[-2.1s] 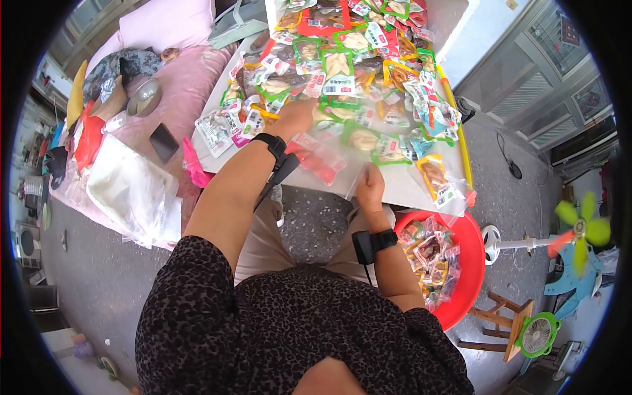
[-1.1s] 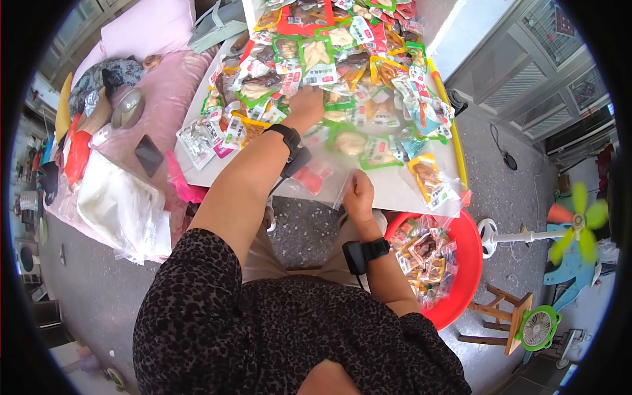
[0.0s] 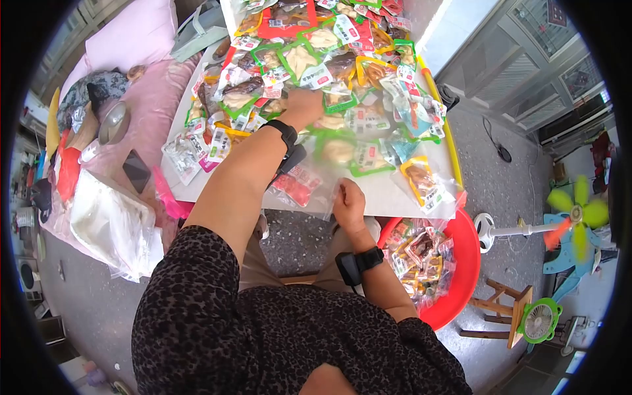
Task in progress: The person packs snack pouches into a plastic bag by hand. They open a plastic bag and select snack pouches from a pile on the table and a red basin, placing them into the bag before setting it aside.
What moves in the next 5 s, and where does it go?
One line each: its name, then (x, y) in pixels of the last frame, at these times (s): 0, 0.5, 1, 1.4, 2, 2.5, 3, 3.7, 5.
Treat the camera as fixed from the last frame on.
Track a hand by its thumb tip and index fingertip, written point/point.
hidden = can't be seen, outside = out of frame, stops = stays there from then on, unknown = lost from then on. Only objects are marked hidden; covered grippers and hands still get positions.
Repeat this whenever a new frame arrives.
clear zip bag (first): (308, 188) (306, 188) (311, 196) (294, 207) (295, 195) (293, 201) (298, 203) (291, 205) (287, 293)
red snack pouch (first): (296, 185) (294, 184) (293, 188) (278, 193) (285, 183) (285, 190) (286, 197) (279, 196) (283, 301)
red snack pouch (second): hidden hidden (304, 143) (340, 195) (375, 211) (358, 212) (326, 208) (299, 194) (295, 297)
green-edged snack pouch (first): (304, 65) (305, 70) (310, 124) stops
left hand: (318, 105)/(314, 101) (309, 100)/(304, 99) (280, 151)/(283, 150) (347, 219)/(346, 209) (328, 226)/(321, 218) (328, 224)/(337, 214) (330, 237)/(329, 232) (321, 252)/(322, 241) (270, 264)/(274, 266)
right hand: (340, 189)/(340, 182) (341, 188)/(340, 183) (353, 186)/(355, 179) (355, 223)/(353, 205) (402, 224)/(395, 218) (388, 214)/(380, 212) (348, 208)/(344, 206) (323, 205)/(314, 195) (310, 294)/(312, 276)

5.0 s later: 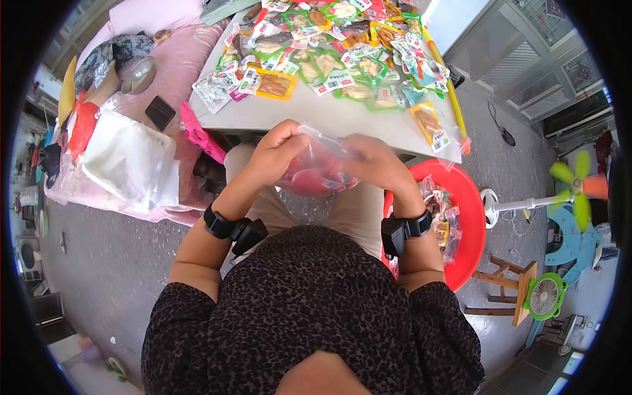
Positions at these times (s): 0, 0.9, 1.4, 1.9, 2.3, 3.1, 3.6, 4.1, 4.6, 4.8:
clear zip bag (first): (318, 163) (422, 188) (418, 245) (414, 250) (400, 243) hidden hidden hidden hidden hidden
red snack pouch (first): (311, 180) (416, 195) (415, 248) (409, 254) hidden hidden hidden hidden hidden hidden
red snack pouch (second): (324, 175) (423, 194) (419, 247) (414, 253) hidden hidden hidden hidden hidden hidden
left hand: (304, 138)/(306, 142) (256, 150)/(258, 145) (249, 157)/(248, 147) (248, 158)/(246, 149) (248, 159)/(246, 150) (245, 160)/(243, 151) (130, 156)/(123, 154) (121, 160)/(126, 161) (112, 148)/(122, 145) (125, 142)/(128, 150)
right hand: (340, 165)/(341, 154) (438, 196)/(436, 196) (431, 246)/(431, 248) (434, 248)/(434, 247) (415, 219)/(415, 220) (354, 163)/(356, 155) stops

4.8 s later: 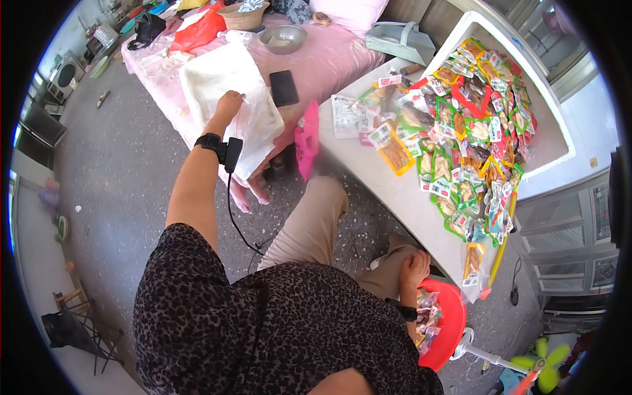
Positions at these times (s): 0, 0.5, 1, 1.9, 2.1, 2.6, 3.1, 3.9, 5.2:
clear zip bag (second): (242, 120) (242, 139) (341, 210) (369, 224) (365, 223) (369, 224) (368, 227) (370, 226) (372, 236)
left hand: (244, 90)/(240, 98) (253, 112)/(254, 107) (371, 202)/(373, 195) (384, 240)/(380, 231) (386, 241)/(381, 233) (388, 239)/(383, 234) (382, 233)/(380, 234) (384, 232)/(382, 232) (388, 238)/(383, 238)
right hand: (410, 258)/(414, 255) (410, 258)/(414, 254) (399, 245)/(406, 235) (396, 230)/(391, 226) (398, 232)/(388, 228) (399, 233)/(392, 234) (400, 233)/(394, 233) (389, 236)/(386, 233) (389, 246)/(386, 244)

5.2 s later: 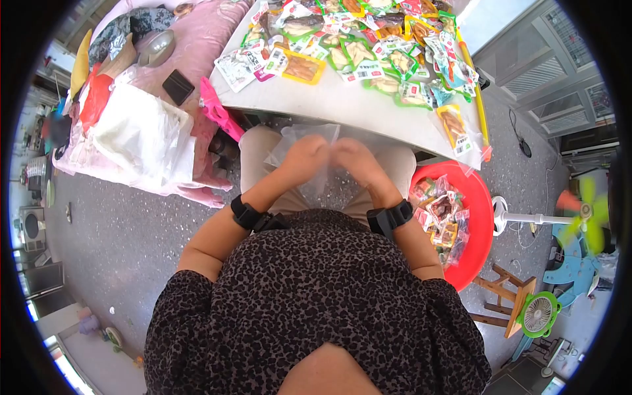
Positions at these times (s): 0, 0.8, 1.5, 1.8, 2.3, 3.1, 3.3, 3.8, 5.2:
clear zip bag (second): (308, 156) (327, 165) (324, 170) (322, 172) (329, 156) (301, 79) (298, 82) (295, 86) (304, 94)
green-edged snack pouch (first): (362, 58) (362, 58) (362, 58) (362, 58) (362, 58) (362, 58) (362, 58) (364, 50) (343, 107)
left hand: (326, 149)/(323, 151) (331, 153)/(328, 156) (340, 176)/(330, 174) (334, 173)/(329, 175) (308, 155)/(305, 157) (320, 89)/(316, 83) (322, 94)/(321, 89) (325, 94)/(322, 94) (339, 101)/(335, 100)
right hand: (332, 155)/(328, 155) (346, 150)/(341, 152) (338, 157)/(335, 158) (341, 158)/(335, 161) (350, 148)/(347, 151) (334, 87)/(331, 88) (352, 74)/(362, 65) (370, 63)/(377, 59) (357, 105)/(352, 97)

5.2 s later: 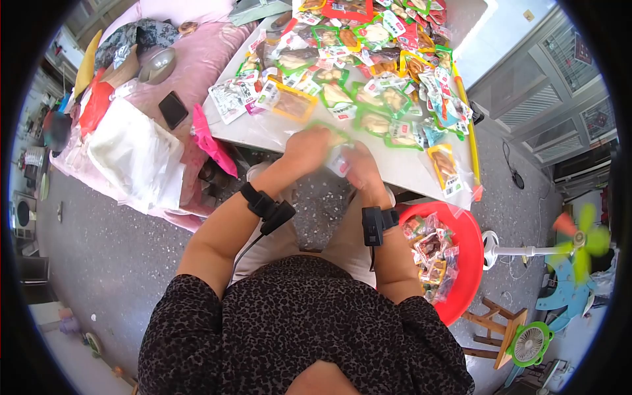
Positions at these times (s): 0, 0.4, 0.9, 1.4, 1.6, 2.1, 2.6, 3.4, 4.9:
clear zip bag (second): (291, 133) (297, 135) (303, 127) (302, 127) (302, 127) (299, 128) (304, 133) (300, 137) (306, 137)
green-edged snack pouch (first): (330, 148) (312, 146) (306, 125) (305, 125) (304, 125) (303, 126) (304, 133) (296, 135) (298, 134)
green-edged snack pouch (second): (374, 123) (374, 123) (374, 123) (374, 123) (373, 121) (369, 151) (326, 148) (300, 133) (303, 130)
green-edged snack pouch (third): (404, 133) (404, 133) (404, 133) (405, 128) (406, 127) (401, 135) (401, 135) (402, 135) (318, 139)
left hand: (326, 142)/(322, 140) (330, 151)/(328, 149) (323, 145)/(322, 144) (320, 147)/(319, 146) (321, 147)/(319, 147) (327, 141)/(326, 140) (335, 156)/(332, 152) (322, 152)/(321, 150) (328, 158)/(325, 153)
right hand: (344, 147)/(340, 138) (337, 152)/(334, 152) (349, 138)/(346, 131) (399, 139)/(405, 129) (397, 135)/(399, 128) (397, 151)/(398, 144) (343, 146)/(337, 139) (411, 148)/(411, 133) (340, 135)/(336, 132)

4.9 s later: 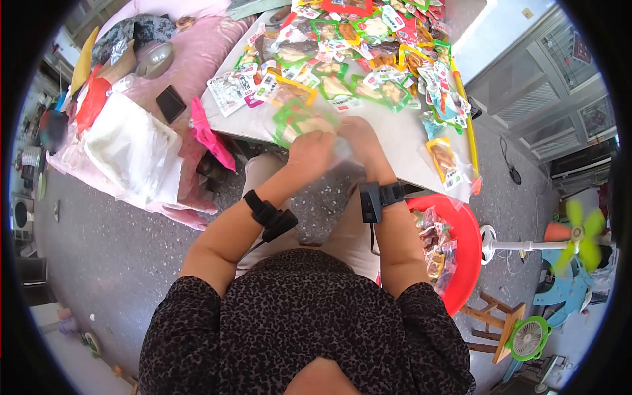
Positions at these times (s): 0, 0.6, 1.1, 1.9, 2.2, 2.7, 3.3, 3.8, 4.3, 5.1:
clear zip bag (second): (306, 128) (303, 126) (303, 131) (320, 113) (327, 111) (347, 123) (337, 173) (400, 220) (426, 260) (394, 278)
green-edged snack pouch (first): (298, 125) (297, 124) (299, 130) (318, 115) (322, 119) (343, 129) (333, 179) (396, 221) hidden hidden
green-edged snack pouch (second): (303, 121) (301, 121) (303, 126) (321, 114) (326, 116) (347, 127) (338, 178) (406, 224) hidden hidden
green-edged snack pouch (third): (319, 129) (312, 125) (310, 129) (323, 120) (328, 127) (349, 138) (348, 192) (408, 230) hidden hidden
left hand: (329, 149)/(326, 144) (329, 150)/(327, 145) (318, 174)/(312, 165) (290, 118)/(288, 121) (299, 75)/(296, 79) (323, 103)/(324, 100) (329, 145)/(332, 146) (305, 179)/(307, 180) (280, 184)/(281, 181) (273, 184)/(273, 181)
right hand: (341, 127)/(337, 124) (338, 142)/(336, 137) (344, 133)/(347, 123) (348, 104)/(348, 106) (374, 87)/(374, 95) (386, 97)/(391, 109) (372, 174)/(371, 154) (420, 227)/(419, 222) (438, 264)/(438, 267) (395, 281)/(398, 280)

